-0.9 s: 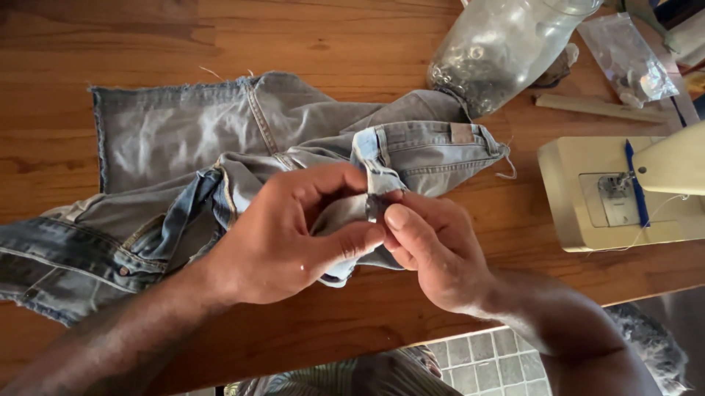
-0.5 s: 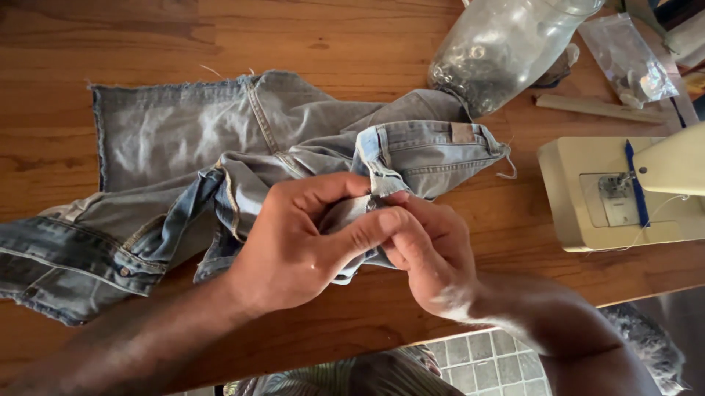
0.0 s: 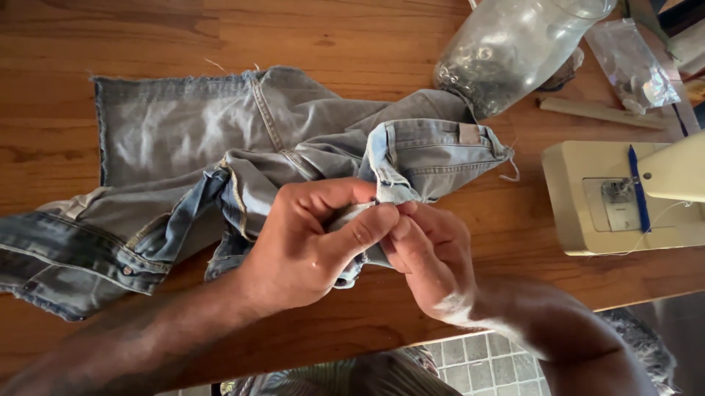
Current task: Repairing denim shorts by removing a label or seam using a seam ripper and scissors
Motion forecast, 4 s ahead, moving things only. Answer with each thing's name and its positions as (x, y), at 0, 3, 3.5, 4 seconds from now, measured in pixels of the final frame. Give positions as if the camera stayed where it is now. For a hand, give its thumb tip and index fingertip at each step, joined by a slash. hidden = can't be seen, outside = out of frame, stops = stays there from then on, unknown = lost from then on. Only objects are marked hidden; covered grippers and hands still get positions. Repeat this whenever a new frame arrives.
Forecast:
light blue denim shorts: (259, 178) hidden (287, 269) (190, 210)
dark thread snips: hidden hidden (444, 292) (394, 143)

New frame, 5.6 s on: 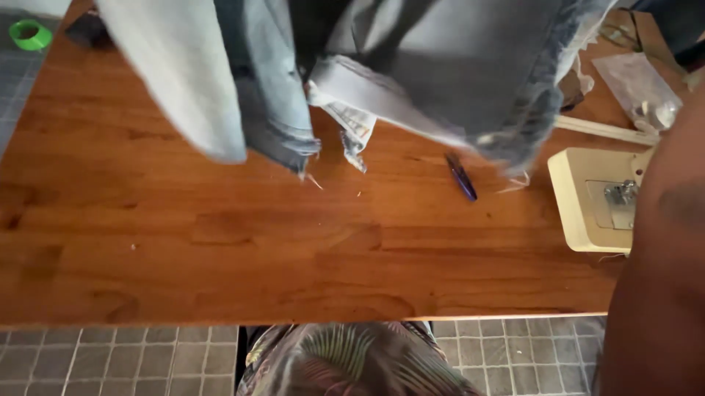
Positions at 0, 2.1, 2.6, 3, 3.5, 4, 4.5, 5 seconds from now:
light blue denim shorts: (352, 66) (296, 187) (320, 190) (312, 163) (282, 207) (286, 139) (286, 151) (276, 151)
right hand: (636, 58)/(644, 64) (444, 116)/(435, 127) (397, 90)/(400, 78) (462, 57)/(495, 93) (426, 225)/(411, 217) (397, 167)/(374, 157) (379, 204)/(378, 191) (395, 197)/(393, 197)

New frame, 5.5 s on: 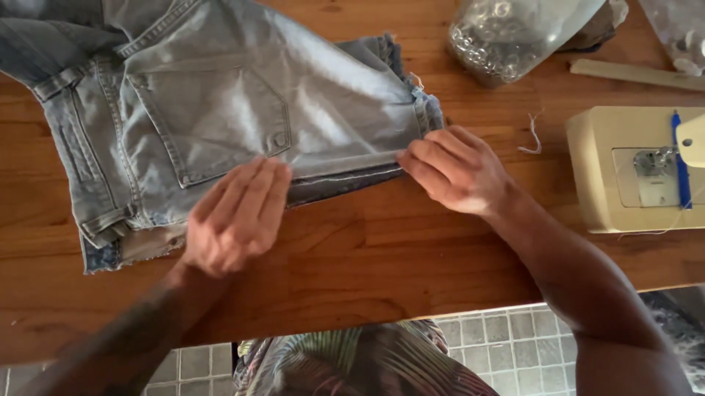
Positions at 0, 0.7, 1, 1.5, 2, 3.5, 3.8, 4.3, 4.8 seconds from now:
light blue denim shorts: (231, 121) (227, 123) (231, 104) (231, 114) (244, 122) (256, 110) (243, 114) (249, 120) (249, 121)
left hand: (276, 184)/(279, 176) (213, 198)/(217, 196) (140, 175)/(135, 183) (75, 184)/outside (116, 239)/(124, 219) (156, 237)/(113, 243) (135, 237)/(106, 238) (149, 251)/(116, 239) (111, 248)/(110, 234)
right hand: (406, 157)/(405, 159) (446, 125)/(437, 132) (450, 84)/(450, 83) (459, 84)/(466, 69) (443, 134)/(431, 141) (339, 194)/(322, 190) (209, 230)/(198, 230) (150, 253)/(165, 241) (138, 247)/(158, 242)

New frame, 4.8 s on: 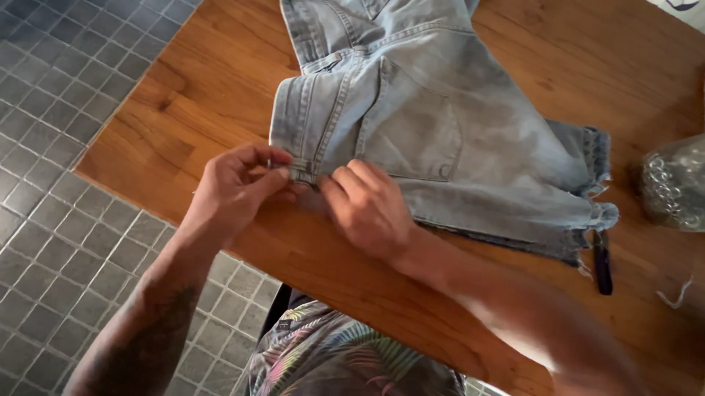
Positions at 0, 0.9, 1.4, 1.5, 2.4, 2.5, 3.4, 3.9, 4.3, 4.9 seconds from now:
light blue denim shorts: (424, 134) (431, 137) (428, 132) (430, 133) (428, 131) (432, 131) (427, 125) (446, 127) (397, 116) (421, 125)
dark thread snips: (601, 260) (601, 260) (601, 260) (601, 260) (601, 260) (601, 260) (601, 260) (612, 261) (621, 263) (640, 260)
left hand: (288, 176)/(289, 164) (330, 185)/(311, 191) (325, 193)/(313, 196) (322, 195)/(312, 198) (368, 217)/(360, 210) (372, 214)/(360, 214) (335, 179)/(319, 185) (327, 194)/(325, 192) (295, 186)/(295, 185) (365, 193)/(365, 182)
right hand: (322, 189)/(330, 193) (364, 204)/(331, 172) (374, 202)/(362, 201) (385, 202)/(376, 204) (390, 223)/(395, 215) (399, 220)/(404, 219) (459, 224)/(471, 223) (552, 239)/(557, 254) (579, 253)/(593, 262) (581, 249)/(577, 260)

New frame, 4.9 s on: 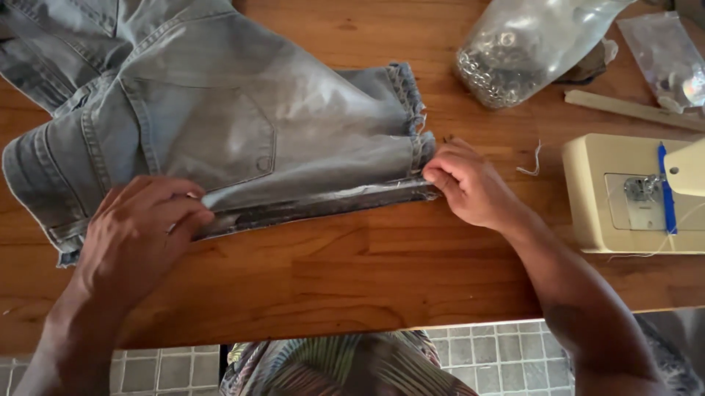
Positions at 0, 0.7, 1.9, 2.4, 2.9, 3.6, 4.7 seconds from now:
light blue denim shorts: (215, 126) (222, 126) (215, 122) (195, 133) (196, 107) (272, 102) (244, 110)
left hand: (206, 218)/(203, 206) (377, 210)/(356, 207) (131, 237)/(172, 203) (182, 129)/(121, 129) (125, 151)/(143, 51) (256, 107)/(254, 125) (163, 169)/(145, 186)
right hand: (426, 171)/(435, 181) (398, 206)/(408, 192) (441, 178)/(410, 172) (341, 317)/(329, 266) (334, 179)/(349, 117) (441, 186)/(407, 169) (368, 194)/(378, 186)

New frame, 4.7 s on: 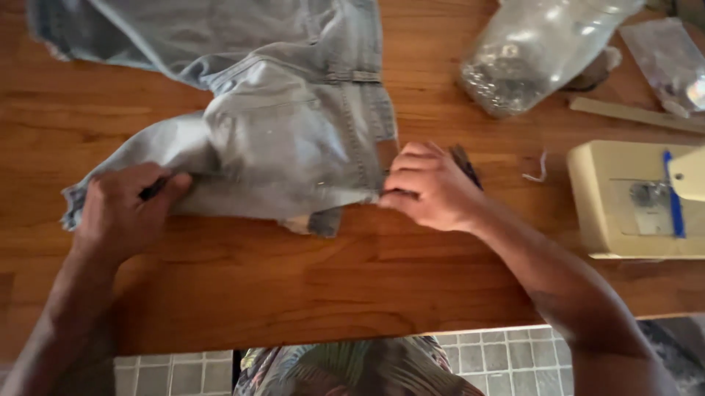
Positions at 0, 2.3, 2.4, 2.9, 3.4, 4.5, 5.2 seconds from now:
light blue denim shorts: (259, 121) (264, 69) (269, 72) (275, 89) (278, 98) (266, 110) (268, 143)
left hand: (182, 179)/(166, 195) (137, 83)/(133, 80) (160, 109)/(158, 90) (133, 129)/(120, 125) (267, 199)/(267, 175) (216, 233)/(191, 176) (246, 268)/(233, 235)
right hand: (378, 199)/(387, 191) (339, 170)/(343, 145) (340, 180)/(341, 158) (450, 146)/(460, 158) (486, 100)/(491, 104) (420, 182)/(411, 179) (360, 228)/(360, 214)

